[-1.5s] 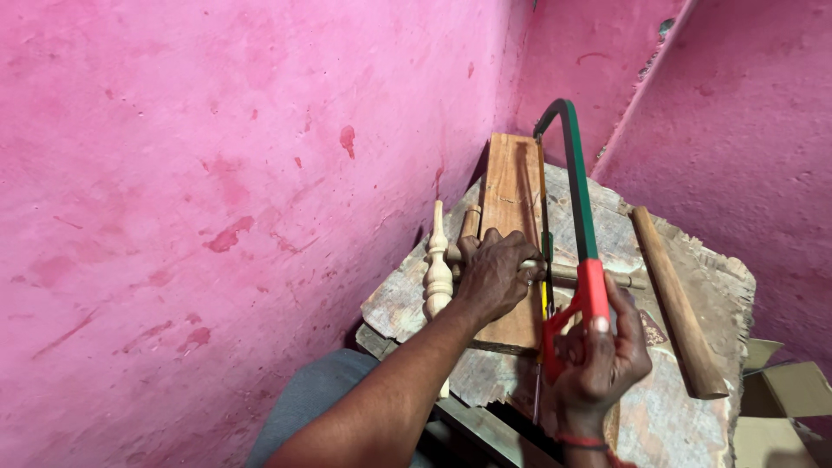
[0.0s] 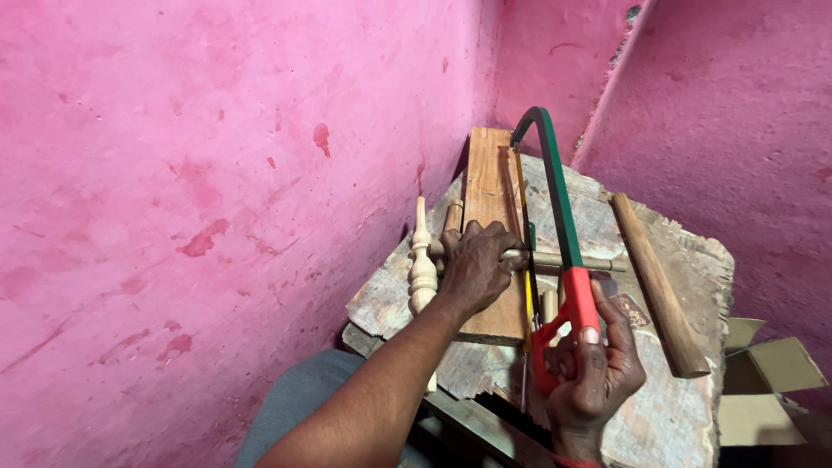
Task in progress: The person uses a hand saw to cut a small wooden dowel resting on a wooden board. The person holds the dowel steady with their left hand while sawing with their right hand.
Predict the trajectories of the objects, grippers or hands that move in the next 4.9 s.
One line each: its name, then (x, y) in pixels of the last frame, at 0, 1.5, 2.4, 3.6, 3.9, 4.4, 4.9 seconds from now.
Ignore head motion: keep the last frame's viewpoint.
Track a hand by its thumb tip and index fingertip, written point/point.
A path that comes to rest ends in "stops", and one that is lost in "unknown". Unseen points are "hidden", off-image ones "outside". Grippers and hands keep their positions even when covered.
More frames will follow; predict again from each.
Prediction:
green hacksaw with red handle: (568, 244) (565, 224) (570, 249) (568, 247) (568, 238) (565, 240) (555, 206)
right hand: (591, 328)/(594, 289) (584, 297)/(587, 262) (592, 336)/(596, 296) (592, 333)/(595, 294) (588, 324)/(591, 285) (591, 320)/(590, 283) (576, 274)/(577, 240)

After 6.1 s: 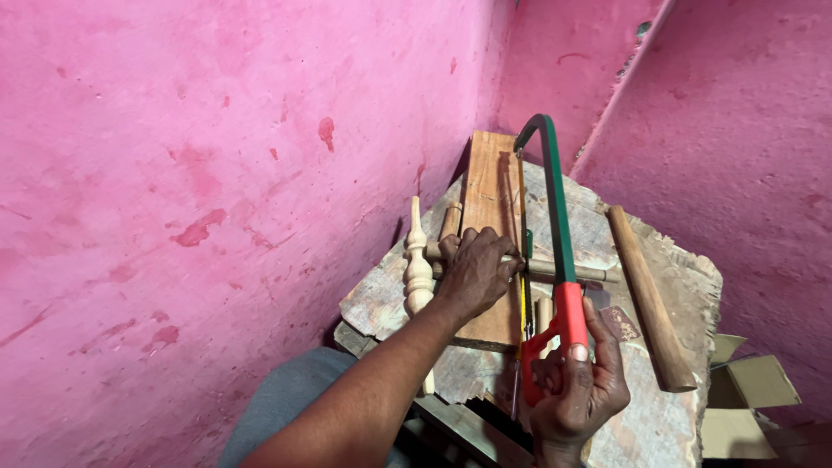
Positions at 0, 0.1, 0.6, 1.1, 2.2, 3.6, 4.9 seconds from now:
right hand: (578, 342)/(584, 303) (580, 341)/(586, 302) (590, 340)/(594, 302) (593, 335)/(597, 296) (588, 352)/(594, 312) (589, 355)/(593, 316) (592, 349)/(597, 308)

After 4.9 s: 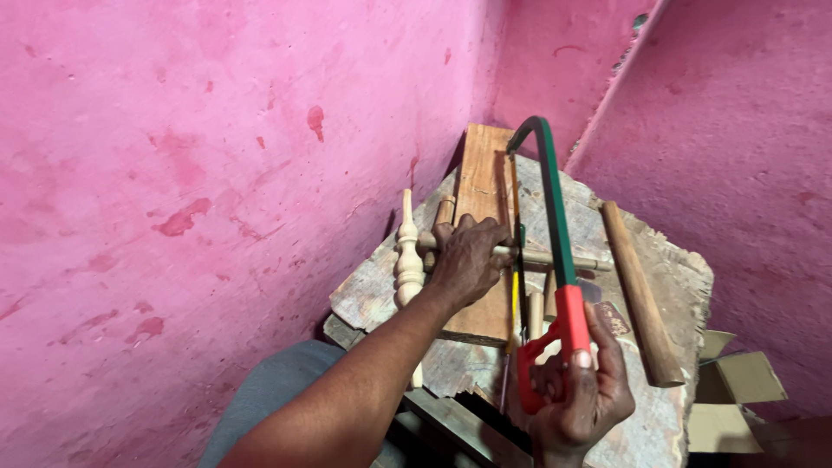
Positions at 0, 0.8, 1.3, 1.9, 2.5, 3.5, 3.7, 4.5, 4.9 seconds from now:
green hacksaw with red handle: (563, 261) (557, 229) (558, 247) (561, 251) (563, 255) (559, 215) (561, 237) (559, 237) (555, 227)
right hand: (583, 347)/(590, 306) (573, 307)/(577, 271) (578, 328)/(582, 289) (577, 333)/(582, 294) (581, 341)/(586, 302) (572, 287)/(576, 253) (579, 317)/(583, 281) (576, 318)/(582, 282) (574, 302)/(579, 262)

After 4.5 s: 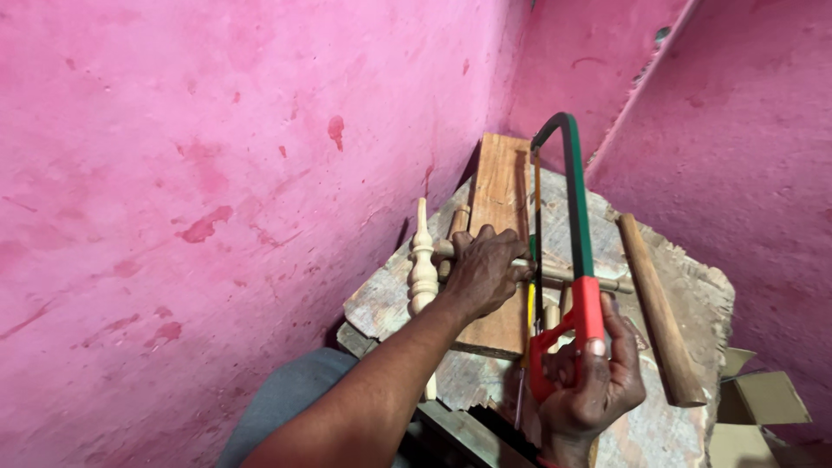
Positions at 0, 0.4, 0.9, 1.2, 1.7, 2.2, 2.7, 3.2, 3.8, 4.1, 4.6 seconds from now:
green hacksaw with red handle: (581, 254) (577, 243) (584, 263) (586, 278) (583, 274) (577, 264) (581, 257) (578, 255) (583, 244) (581, 236) (579, 261)
right hand: (597, 337)/(603, 299) (595, 320)/(600, 279) (601, 344)/(607, 304) (608, 368)/(613, 324) (605, 371)/(612, 325) (596, 348)/(598, 308) (598, 343)/(603, 302) (595, 336)/(599, 298) (596, 323)/(603, 284) (592, 311)/(598, 275) (596, 343)/(601, 304)

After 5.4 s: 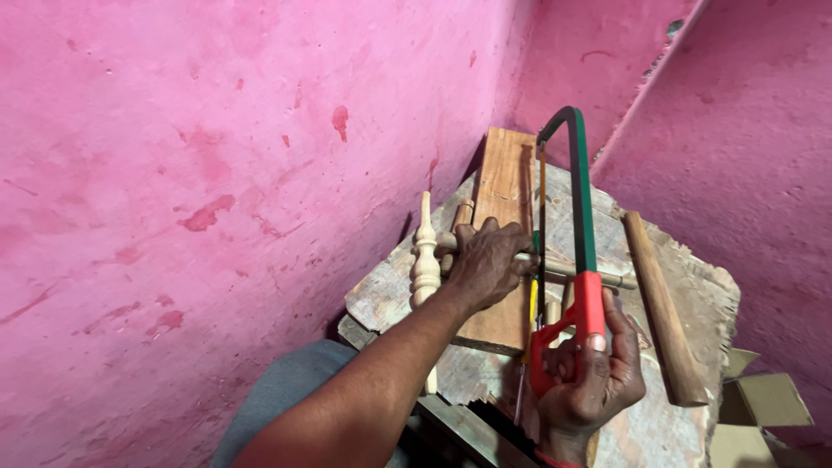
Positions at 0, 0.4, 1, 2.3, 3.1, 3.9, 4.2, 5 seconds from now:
green hacksaw with red handle: (585, 248) (586, 235) (583, 256) (580, 281) (577, 260) (581, 269) (585, 266) (588, 287)
thin wooden dowel: (536, 261) (538, 261) (530, 263) (532, 259) (531, 249) (529, 240) (533, 238) (532, 251)
left hand: (530, 270)/(530, 263) (528, 269)/(532, 260) (528, 272)/(528, 267) (525, 266)/(531, 254) (521, 254)/(525, 245) (524, 249)/(527, 241) (524, 249)/(527, 237) (524, 260)/(525, 246)
right hand: (598, 333)/(602, 294) (599, 316)/(605, 275) (596, 339)/(603, 302) (597, 373)/(606, 331) (594, 348)/(595, 307) (598, 360)/(604, 319) (599, 356)/(610, 318) (611, 385)/(617, 340)

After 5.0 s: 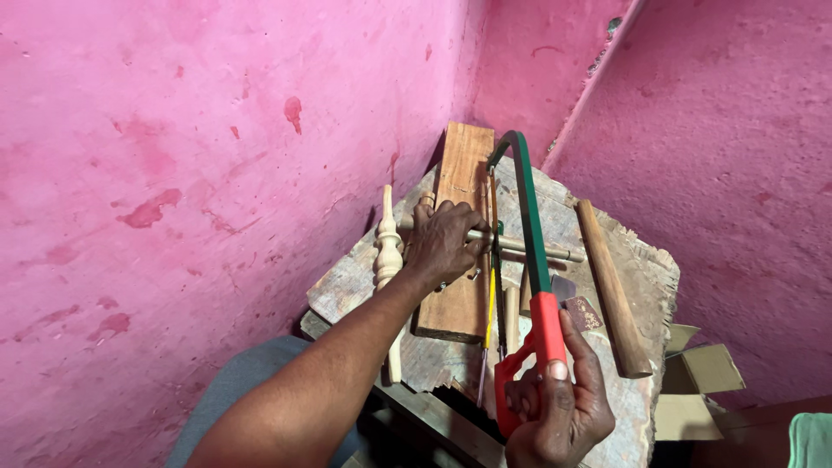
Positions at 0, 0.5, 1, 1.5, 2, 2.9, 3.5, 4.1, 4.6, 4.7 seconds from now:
green hacksaw with red handle: (537, 269) (540, 275) (535, 277) (539, 268) (536, 273) (536, 247) (543, 248) (536, 255) (550, 252) (549, 253)
thin wooden dowel: (489, 239) (490, 240) (489, 238) (490, 242) (493, 238) (485, 221) (489, 224) (485, 224) (488, 234) (490, 236)
left hand: (482, 248)/(483, 235) (484, 248)/(480, 241) (485, 247)/(483, 243) (485, 249)/(482, 241) (478, 242)/(477, 243) (482, 228)/(474, 215) (475, 234)/(479, 216) (482, 234)/(472, 221) (488, 240)/(480, 225) (488, 244)/(481, 228)
right hand: (559, 360)/(565, 319) (561, 367)/(566, 323) (551, 369)/(561, 326) (558, 352)/(565, 311) (549, 366)/(560, 322) (561, 329)/(564, 287) (564, 334)/(568, 292) (563, 343)/(565, 300) (580, 350)/(584, 297) (577, 348)/(582, 298)

